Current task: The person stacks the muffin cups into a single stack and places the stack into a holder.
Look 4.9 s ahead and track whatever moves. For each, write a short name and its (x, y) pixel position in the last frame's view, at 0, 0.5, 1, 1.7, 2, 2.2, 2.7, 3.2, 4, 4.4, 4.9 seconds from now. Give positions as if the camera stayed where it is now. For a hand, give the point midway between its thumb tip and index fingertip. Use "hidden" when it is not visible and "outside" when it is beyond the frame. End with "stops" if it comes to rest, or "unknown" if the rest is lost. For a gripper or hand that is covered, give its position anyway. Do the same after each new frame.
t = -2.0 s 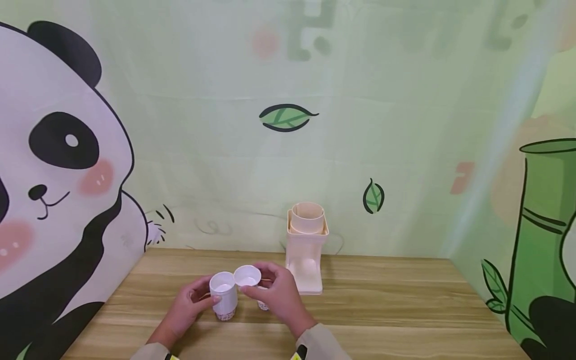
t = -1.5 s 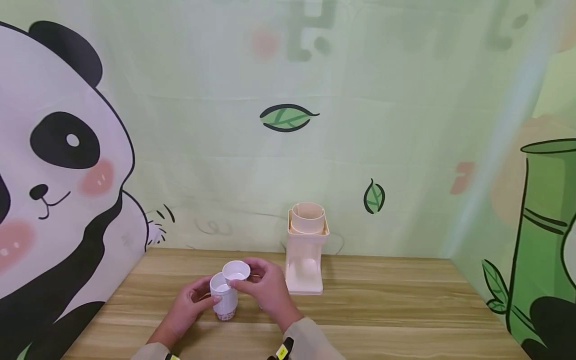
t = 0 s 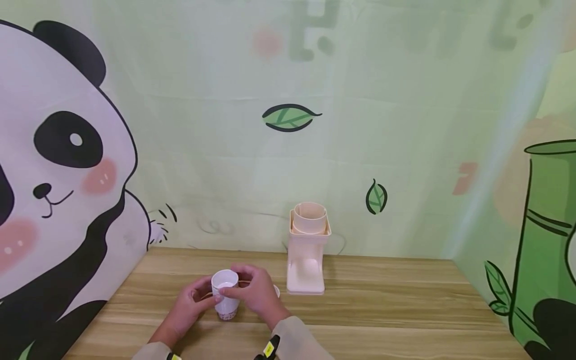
white muffin cup: (276, 292) (276, 292) (276, 292) (276, 292) (276, 292) (276, 292) (270, 298) (269, 298) (274, 304) (273, 311) (266, 312)
right hand: (227, 271) (226, 274) (228, 273) (249, 273) (262, 277) (265, 280) (267, 285) (266, 287) (270, 292) (269, 297) (263, 295)

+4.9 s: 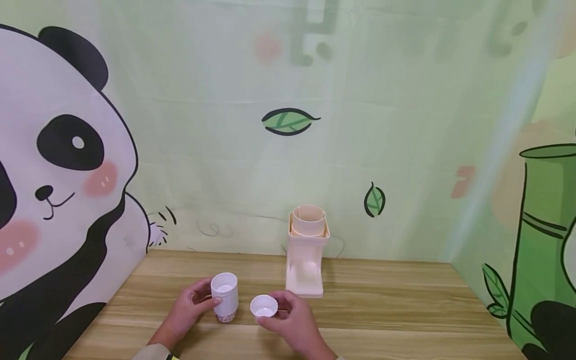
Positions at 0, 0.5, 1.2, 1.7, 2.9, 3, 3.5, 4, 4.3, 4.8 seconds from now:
stack of white patterned muffin cups: (225, 302) (225, 302) (225, 303) (225, 304) (225, 303) (225, 303) (225, 304) (226, 304) (226, 303) (237, 304)
white muffin cup: (264, 309) (254, 297) (240, 280) (231, 277) (226, 284) (226, 284) (226, 284) (227, 285) (228, 285) (239, 285)
left hand: (223, 280) (223, 280) (224, 280) (224, 280) (224, 280) (224, 280) (224, 281) (225, 281) (225, 281) (236, 281)
right hand: (262, 297) (254, 286) (240, 270) (231, 266) (227, 271) (227, 272) (227, 273) (229, 274) (231, 276) (241, 278)

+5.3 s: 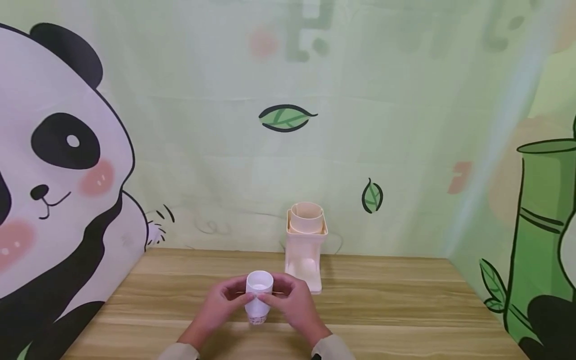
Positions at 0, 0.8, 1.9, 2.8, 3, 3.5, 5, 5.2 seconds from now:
stack of white patterned muffin cups: (258, 301) (291, 303) (307, 259) (316, 213) (315, 205) (313, 194) (309, 205) (308, 207)
white muffin cup: (259, 283) (292, 286) (310, 241) (317, 194) (317, 185) (314, 177) (310, 193) (309, 196)
left hand: (256, 278) (285, 280) (301, 238) (306, 195) (307, 187) (305, 180) (301, 193) (302, 196)
right hand: (260, 277) (290, 279) (308, 240) (315, 197) (316, 189) (314, 182) (308, 193) (307, 196)

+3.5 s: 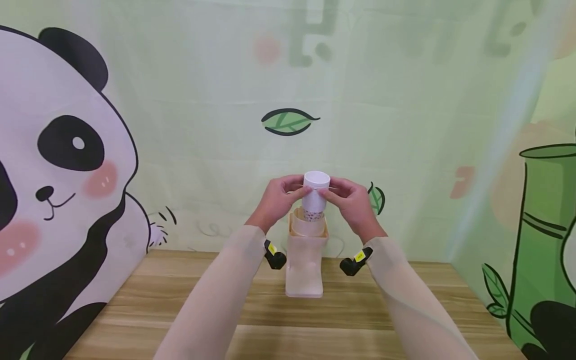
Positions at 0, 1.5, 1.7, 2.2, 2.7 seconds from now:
stack of white patterned muffin cups: (315, 197) (311, 208) (310, 210) stops
white muffin cup: (316, 180) (312, 196) (311, 199) (310, 202) (310, 204)
left hand: (307, 183) (303, 196) (303, 198) (302, 202) (302, 204)
right hand: (316, 184) (309, 196) (309, 199) (308, 202) (308, 204)

